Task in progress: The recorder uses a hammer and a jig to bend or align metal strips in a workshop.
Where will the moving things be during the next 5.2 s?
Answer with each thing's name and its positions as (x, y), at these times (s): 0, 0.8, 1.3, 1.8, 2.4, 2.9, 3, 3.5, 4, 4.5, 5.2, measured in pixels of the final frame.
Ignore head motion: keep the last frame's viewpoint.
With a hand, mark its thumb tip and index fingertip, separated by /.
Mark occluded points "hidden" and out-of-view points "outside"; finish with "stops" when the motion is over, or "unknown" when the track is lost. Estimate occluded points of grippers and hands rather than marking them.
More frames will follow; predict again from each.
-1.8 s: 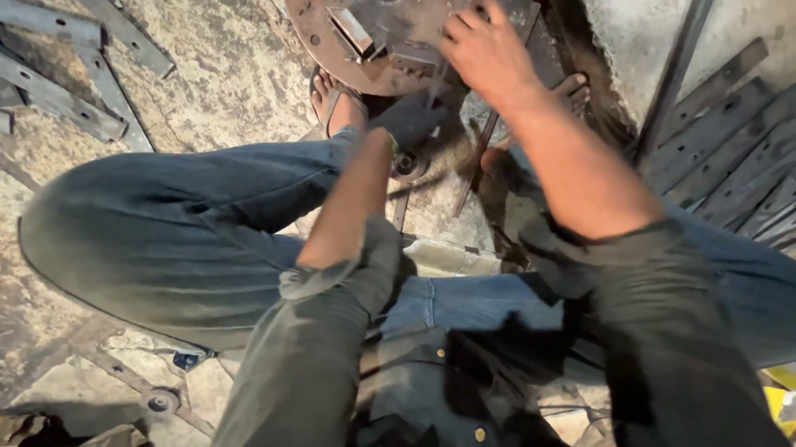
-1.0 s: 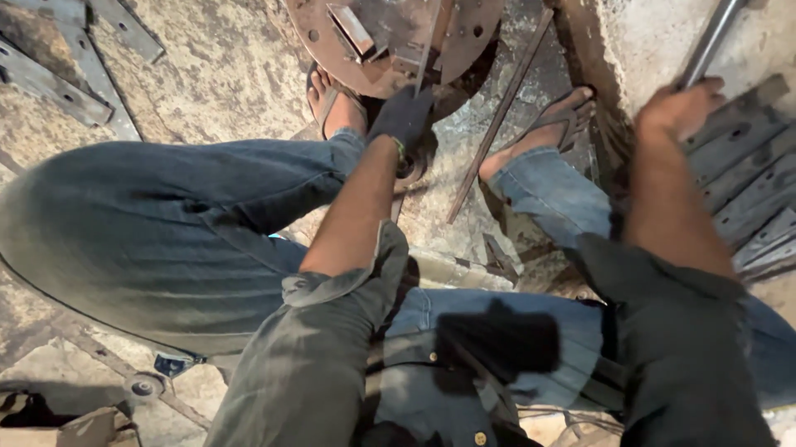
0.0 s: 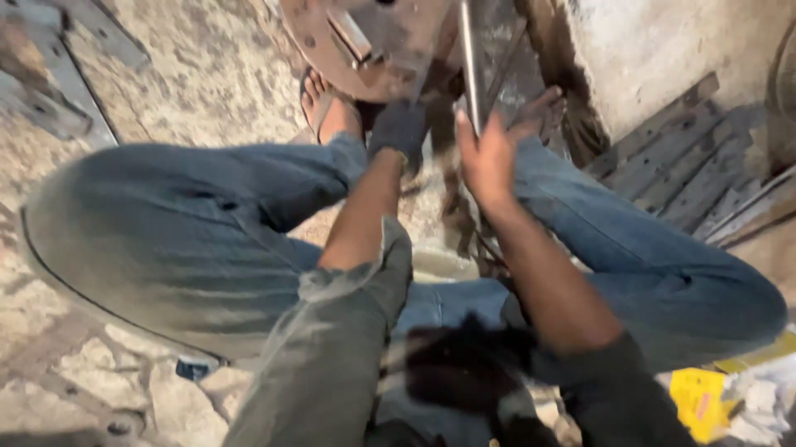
hammer with blue-marked head and steel handle: (471, 65) (469, 72) (462, 71) (548, 53) (559, 61) (506, 76) (552, 61) (483, 58) (483, 57) (574, 60) (618, 25)
left hand: (419, 111)/(412, 115) (419, 109)/(412, 114) (423, 95)/(418, 99) (417, 119)/(412, 128) (426, 88)/(418, 99) (417, 99)/(411, 108) (419, 105)/(410, 115) (410, 123)/(407, 131) (415, 121)/(408, 131) (419, 102)/(414, 112) (416, 110)/(408, 119)
right hand: (462, 120)/(477, 125) (462, 135)/(475, 142) (454, 119)/(468, 126) (494, 105)/(503, 107) (498, 111)/(502, 111) (477, 127)/(486, 134) (495, 115)/(499, 124) (463, 121)/(482, 122) (465, 104)/(483, 112) (493, 118)/(501, 116) (513, 90)/(525, 97)

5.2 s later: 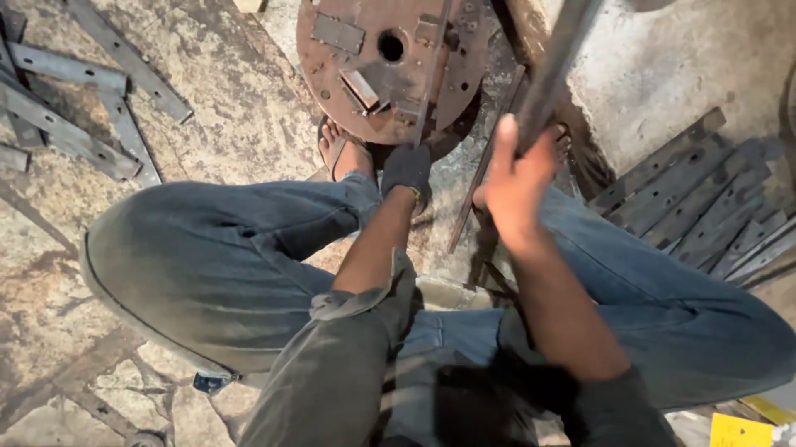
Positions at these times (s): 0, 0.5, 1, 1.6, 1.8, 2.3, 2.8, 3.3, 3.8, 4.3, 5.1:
hammer with blue-marked head and steel handle: (552, 72) (505, 107) (659, 118) (735, 181) stops
flat grey metal strip with holes: (435, 72) (434, 90) (441, 83) (621, 115) (694, 147) (740, 111) (699, 119) (669, 164) (674, 160) (682, 159) (684, 160)
thin rusty straight bar: (484, 161) (484, 161) (484, 161) (484, 161) (484, 161) (484, 161) (694, 163) (761, 228) outside outside outside
left hand: (423, 146)/(417, 154) (429, 147)/(423, 161) (449, 150)/(431, 158) (586, 210)/(555, 158) (577, 163)/(560, 150) (496, 177)/(479, 165) (487, 185)/(475, 179) (613, 120)/(626, 82) (677, 140)/(695, 102) (683, 143)/(699, 106) (679, 145)/(691, 107)
right hand: (504, 124)/(517, 130) (485, 143)/(511, 139) (643, 157)/(661, 151) (597, 126)/(608, 122) (692, 138)/(699, 134) (687, 152)/(687, 143) (654, 156)/(656, 145) (660, 171)/(663, 162) (672, 169)/(663, 167) stops

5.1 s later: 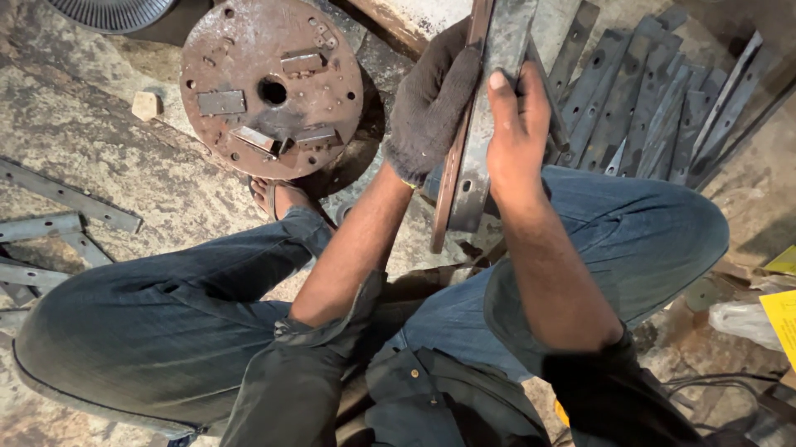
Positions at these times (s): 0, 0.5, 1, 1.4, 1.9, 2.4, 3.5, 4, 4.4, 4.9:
flat grey metal strip with holes: (500, 70) (501, 69) (497, 67) (500, 73) (500, 71) (499, 72) (497, 82) (484, 72) stops
thin rusty straight bar: (468, 97) (470, 96) (465, 95) (458, 98) (460, 99) (467, 100) (436, 99) (455, 97) stops
left hand: (468, 62)/(472, 24) (470, 59)/(474, 22) (461, 57)/(473, 24) (456, 56)/(470, 23) (459, 58)/(470, 23) (466, 61)/(472, 26) (435, 47)/(443, 13) (454, 57)/(459, 22) stops
right hand: (497, 80)/(493, 81) (498, 81)/(493, 75) (502, 77)/(496, 54) (511, 81)/(486, 89) (509, 83)/(486, 83) (498, 81)/(490, 76) (530, 78)/(505, 58) (477, 87)/(486, 64) (478, 86)/(488, 62) (479, 87)/(491, 60)

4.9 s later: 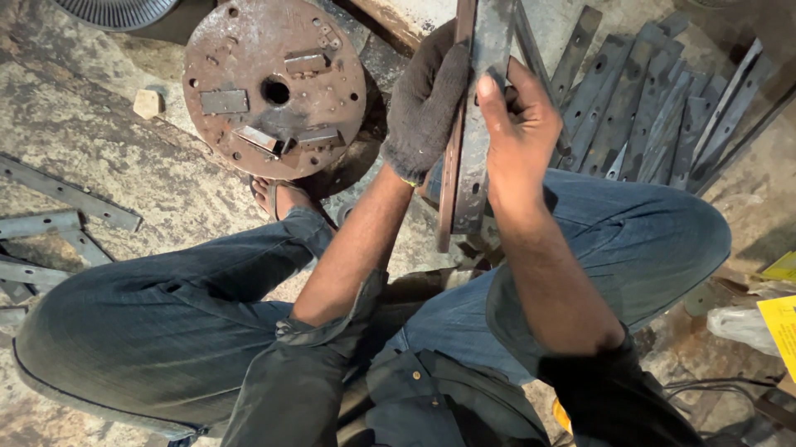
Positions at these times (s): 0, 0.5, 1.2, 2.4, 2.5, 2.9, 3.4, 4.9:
hammer with blue-marked head and steel handle: (532, 57) (532, 57) (532, 57) (532, 57) (532, 57) (532, 57) (532, 57) (360, 94)
flat grey metal strip with holes: (490, 70) (498, 72) (511, 75) (479, 86) (463, 98) (388, 122) (312, 128) (318, 106)
thin rusty straight bar: (459, 97) (443, 97) (468, 107) (365, 112) (359, 128) (340, 217) (273, 179) (273, 179)
left hand: (460, 58)/(466, 25) (444, 52)/(452, 18) (479, 63)/(485, 27) (411, 109)/(405, 95) (409, 138)/(400, 128) (375, 166)/(388, 179) (335, 176)/(339, 184) (337, 158)/(340, 166)
right hand: (484, 87)/(495, 59) (484, 92)/(486, 73) (527, 78)/(514, 122) (486, 90)/(477, 113) (454, 108)/(452, 116) (380, 122)/(396, 120) (357, 97)/(369, 77) (363, 153)/(378, 139)

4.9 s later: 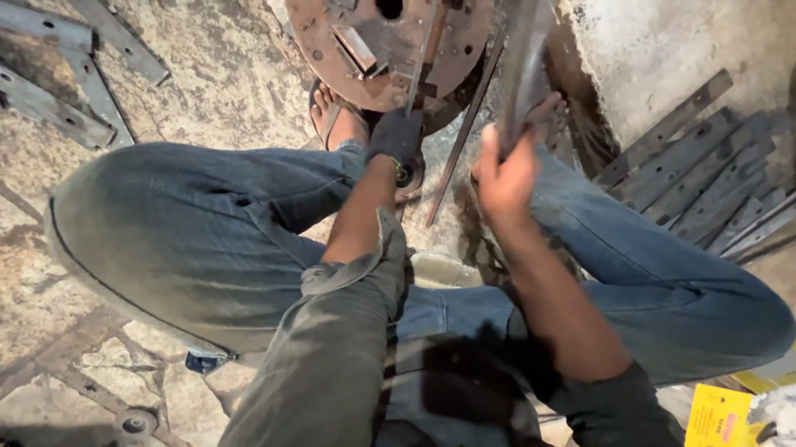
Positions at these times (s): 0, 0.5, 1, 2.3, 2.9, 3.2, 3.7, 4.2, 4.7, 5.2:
hammer with blue-marked head and steel handle: (522, 68) (537, 78) (474, 93) (445, 120) (449, 93) (499, 99) (457, 111) (543, 95) (434, 105) (461, 83)
flat grey metal strip with holes: (427, 43) (427, 33) (406, 43) (408, 72) (416, 45) (428, 46) (401, 53) (409, 38) (398, 57) (412, 50)
left hand: (420, 110)/(413, 118) (420, 96)/(416, 104) (408, 118)/(407, 116) (408, 125)/(407, 124) (424, 106)/(418, 104) (420, 123)/(419, 121) (404, 135)/(403, 133) (400, 123)/(395, 132) (401, 129)/(399, 127) (409, 128)/(407, 126)
right hand: (488, 133)/(505, 123) (496, 154)/(521, 130) (470, 159)/(488, 159) (446, 168)/(461, 169) (450, 157)/(468, 159) (475, 163)/(491, 159) (452, 158)/(468, 162) (487, 163)/(495, 159) (434, 170)/(451, 176) (450, 140)/(466, 147)

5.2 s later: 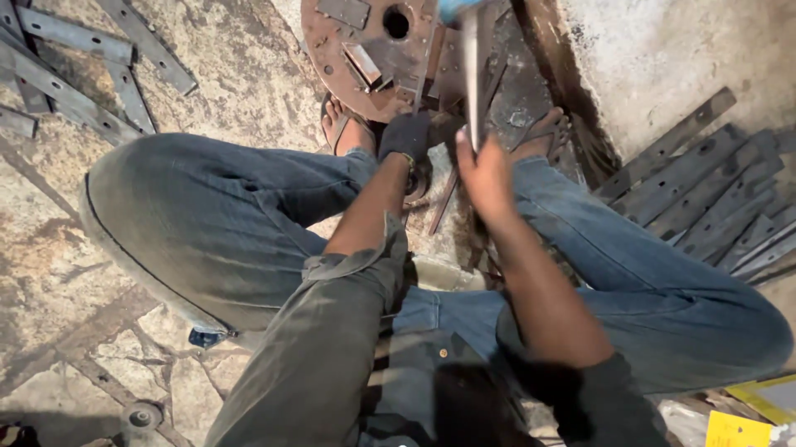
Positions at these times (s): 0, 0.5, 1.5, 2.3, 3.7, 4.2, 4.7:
hammer with blue-marked head and steel handle: (475, 81) (572, 106) (653, 121) stops
flat grey metal strip with holes: (430, 55) (430, 57) (613, 79) (655, 108) (693, 108) (702, 112) (700, 111)
thin rusty straight bar: (453, 180) (453, 180) (453, 180) (512, 141) outside outside outside
left hand: (424, 128)/(423, 127) (425, 130)/(422, 134) (559, 152)/(528, 142) (482, 166)/(470, 158) (688, 76)/(702, 56) (696, 83)/(707, 59) (694, 83)/(702, 59)
right hand: (463, 135)/(478, 143) (541, 130)/(548, 139) (585, 84)/(612, 74) (662, 125)/(633, 117) (693, 123)/(661, 130) (703, 122)/(670, 127) (700, 122)/(667, 126)

